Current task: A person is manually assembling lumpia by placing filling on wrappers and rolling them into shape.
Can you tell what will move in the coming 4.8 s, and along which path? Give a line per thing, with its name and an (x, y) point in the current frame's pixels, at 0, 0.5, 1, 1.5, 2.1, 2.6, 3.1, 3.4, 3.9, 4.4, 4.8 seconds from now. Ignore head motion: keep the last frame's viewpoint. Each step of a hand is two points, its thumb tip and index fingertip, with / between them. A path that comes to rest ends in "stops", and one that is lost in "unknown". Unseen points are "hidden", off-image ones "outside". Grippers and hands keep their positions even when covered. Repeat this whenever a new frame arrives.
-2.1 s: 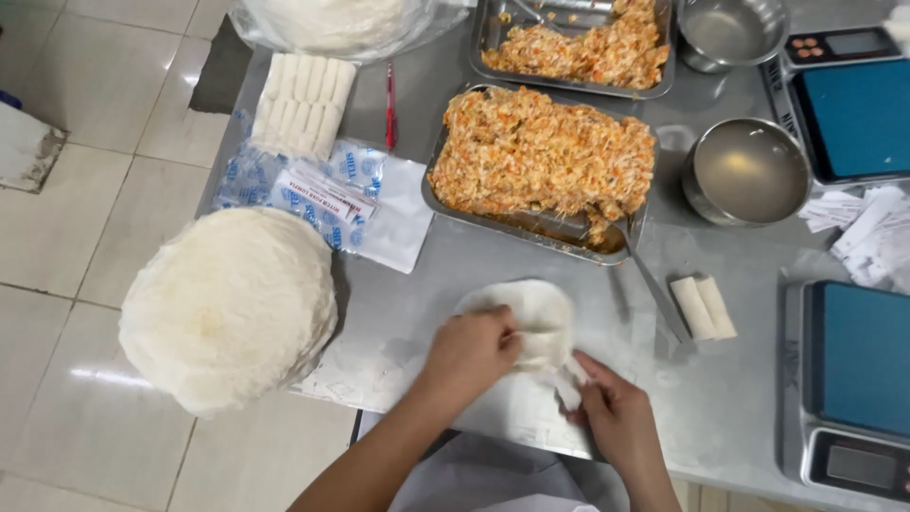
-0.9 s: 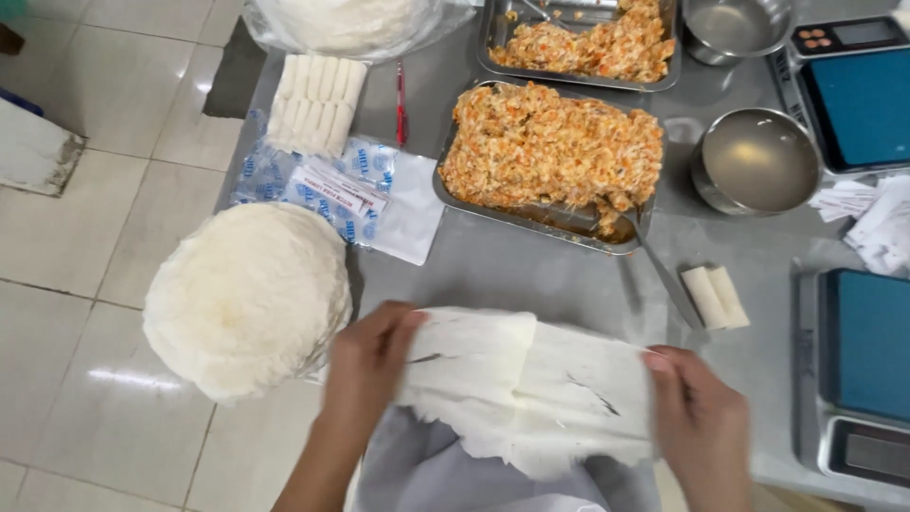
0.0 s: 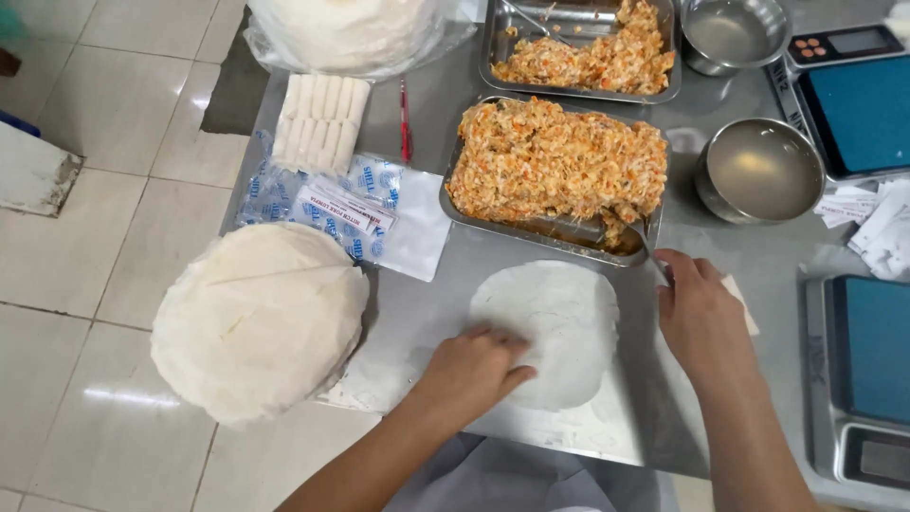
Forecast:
metal fork: (650, 253) (603, 229) (630, 226) (608, 250) (653, 219) (606, 245) (565, 360) (582, 391) (674, 281) stops
thin lumpia wrapper: (546, 334) (523, 318) (523, 318) (523, 318) (523, 318) (523, 318) (518, 322) (517, 325) (526, 326) (514, 338) (511, 328)
left hand: (539, 368)/(535, 342) (481, 235)/(471, 229) (468, 224)/(454, 225) (470, 223)/(455, 223) (471, 223)/(458, 218) (472, 221)/(456, 222) (490, 400)/(487, 376) (505, 390)/(496, 391) (514, 337)/(515, 332) (490, 377)/(494, 359) (458, 358)/(473, 342)
right hand: (668, 292)/(664, 256) (633, 264)/(606, 233) (663, 269)/(636, 232) (651, 275)/(616, 246) (698, 251)/(664, 221) (643, 273)/(616, 247) (599, 392)/(573, 358) (618, 413)/(592, 394) (561, 339)/(549, 318) (532, 379)/(531, 372) (491, 364)/(485, 347)

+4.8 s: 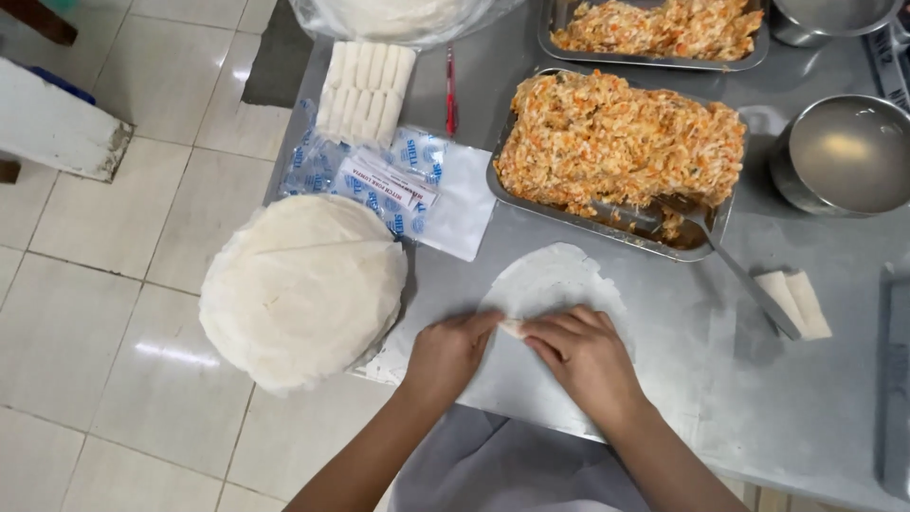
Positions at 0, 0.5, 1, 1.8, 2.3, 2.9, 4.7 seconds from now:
thin lumpia wrapper: (547, 306) (577, 313) (555, 300) (569, 347) (569, 336) (567, 336) hidden
left hand: (493, 334)/(510, 318) (556, 345)/(583, 336) (561, 352)/(575, 330) (573, 402)/(582, 380) (566, 364)/(566, 349) (565, 347)/(569, 328) (365, 296)/(363, 297)
right hand: (528, 341)/(522, 324) (607, 352)/(611, 341) (635, 331)/(673, 262) (582, 366)/(571, 290) (579, 379)/(579, 354) (587, 357)/(587, 330) unknown

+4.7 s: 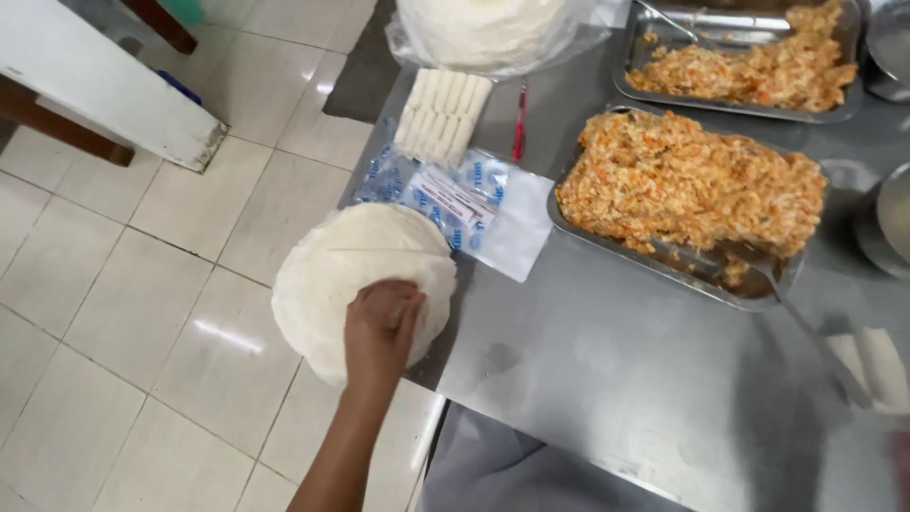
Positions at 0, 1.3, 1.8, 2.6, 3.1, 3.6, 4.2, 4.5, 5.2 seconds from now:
metal fork: (810, 334) (800, 324) (803, 299) (740, 268) (832, 279) (759, 329) (697, 431) (662, 366) (817, 350)
thin lumpia wrapper: (367, 306) (625, 400) (615, 342) (615, 342) (615, 342) (615, 342) (619, 340) (616, 341) (615, 348)
left hand: (426, 304)/(425, 305) (643, 462)/(649, 471) (567, 265)/(560, 239) (576, 233)/(559, 208) (577, 234)/(557, 209) (568, 242)/(552, 217) (595, 406)/(594, 401) (594, 407)/(593, 404) (597, 356)/(600, 354)

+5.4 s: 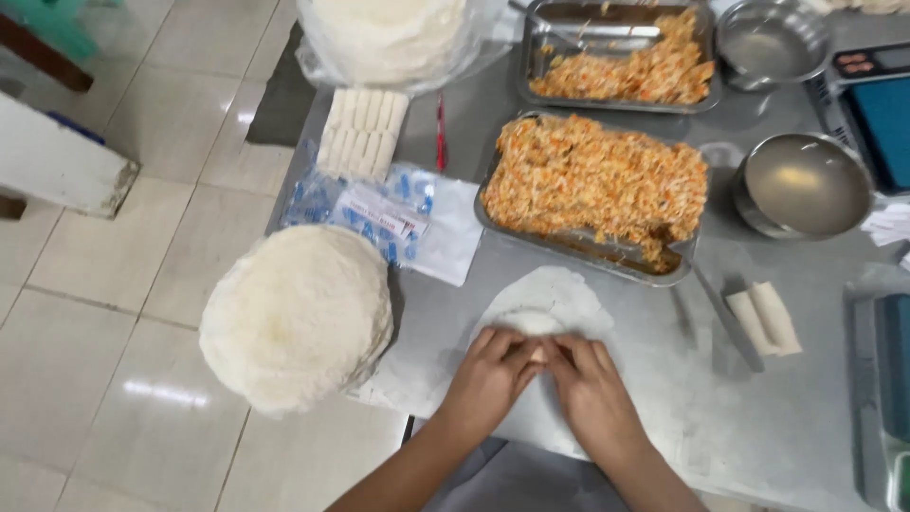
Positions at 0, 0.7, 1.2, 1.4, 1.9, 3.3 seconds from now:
thin lumpia wrapper: (543, 320) (543, 326) (558, 324) (564, 328) (550, 327) (560, 354)
left hand: (545, 366)/(538, 344) (485, 356)/(493, 354) (536, 364)/(561, 357) (550, 360)/(575, 356) (560, 372)/(570, 352) (555, 378)/(551, 366)
right hand: (548, 371)/(542, 339) (511, 365)/(503, 355) (565, 377)/(568, 332) (610, 371)/(614, 363) (579, 372)/(606, 301) (562, 385)/(558, 366)

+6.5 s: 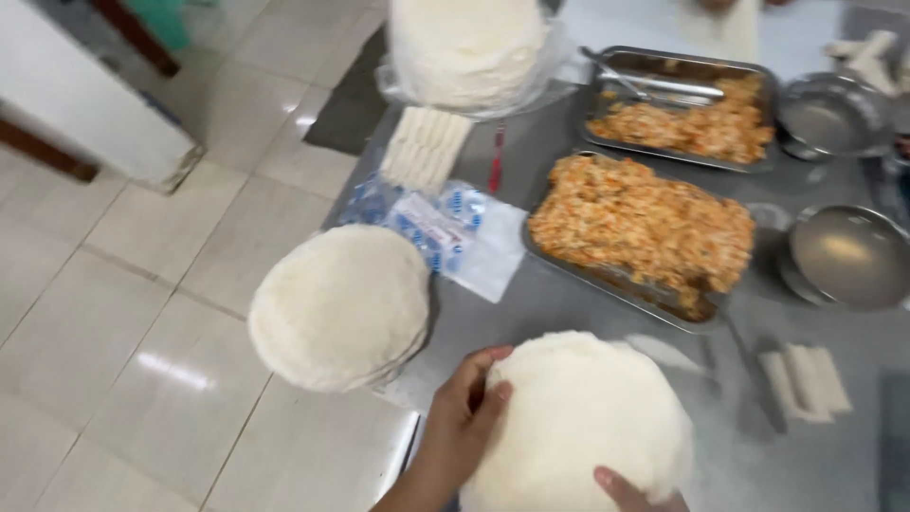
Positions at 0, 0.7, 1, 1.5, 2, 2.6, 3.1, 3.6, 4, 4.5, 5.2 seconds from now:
thick bunch of round wrappers: (583, 420) (582, 425) (383, 325) (339, 311) (339, 311) (339, 311) (339, 311) (339, 311) (339, 311) (339, 311) hidden
small bunch of round wrappers: hidden (650, 436) (606, 419) (574, 400) (574, 389) (574, 395) (565, 401) (564, 412) (569, 425) (560, 447) (347, 326)
thin layer of round wrappers: hidden hidden hidden hidden hidden hidden hidden hidden hidden (545, 360) (531, 505)
left hand: (505, 384)/(509, 354) (573, 404)/(575, 434) (321, 307)/(332, 321) (625, 495)/(613, 428) (617, 452)/(609, 459) (604, 451)/(599, 424) (593, 429)/(600, 375) (596, 401)/(604, 377) (583, 402)/(603, 371) (520, 368)/(514, 375) outside
right hand: (601, 469)/(619, 448) (650, 460)/(644, 448) (653, 441)/(653, 464) (620, 470)/(617, 450) (631, 472)/(633, 449) (616, 453)/(652, 435) (626, 432)/(635, 426) (605, 399)/(618, 394) (619, 408)/(615, 385) (617, 398)/(627, 419) (422, 300)/(419, 246)

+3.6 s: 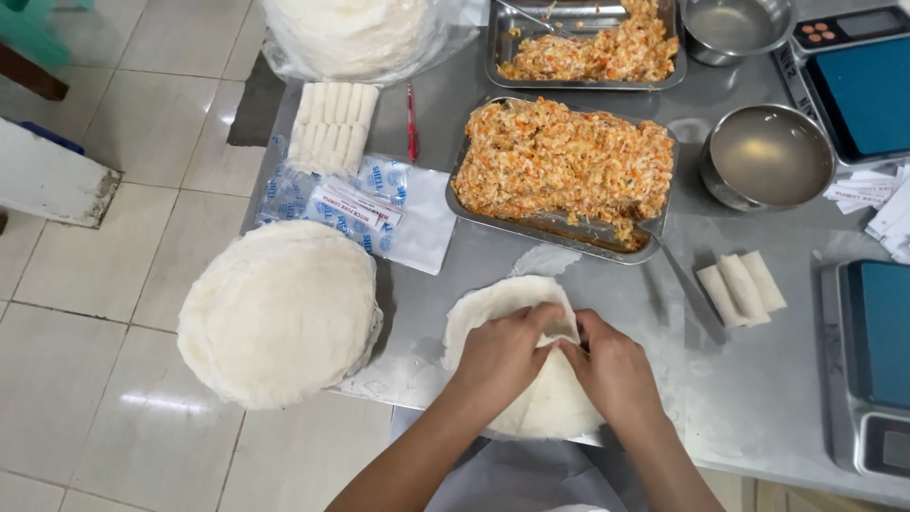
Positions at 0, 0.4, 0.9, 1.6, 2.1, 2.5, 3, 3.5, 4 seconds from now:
small bunch of round wrappers: (529, 363) (536, 373) (530, 397) (283, 327) stops
thin layer of round wrappers: hidden hidden (497, 317) (500, 462) (554, 326) (550, 321) (572, 323) (552, 332) (554, 328)
left hand: (552, 346)/(555, 322) (540, 350)/(555, 316) (473, 330)/(469, 339) (489, 509)/(500, 486) (501, 322)/(504, 296) (605, 401)/(583, 380) (599, 388)/(613, 378) (549, 394)/(559, 392) (559, 390)/(571, 386)
right hand: (563, 342)/(575, 334) (578, 347)/(571, 327) (574, 339)/(588, 356) (346, 284)/(334, 228) (647, 383)/(618, 370) (603, 390)/(597, 369) (580, 403)/(593, 362) (615, 395)/(602, 367) (605, 397)/(586, 373)

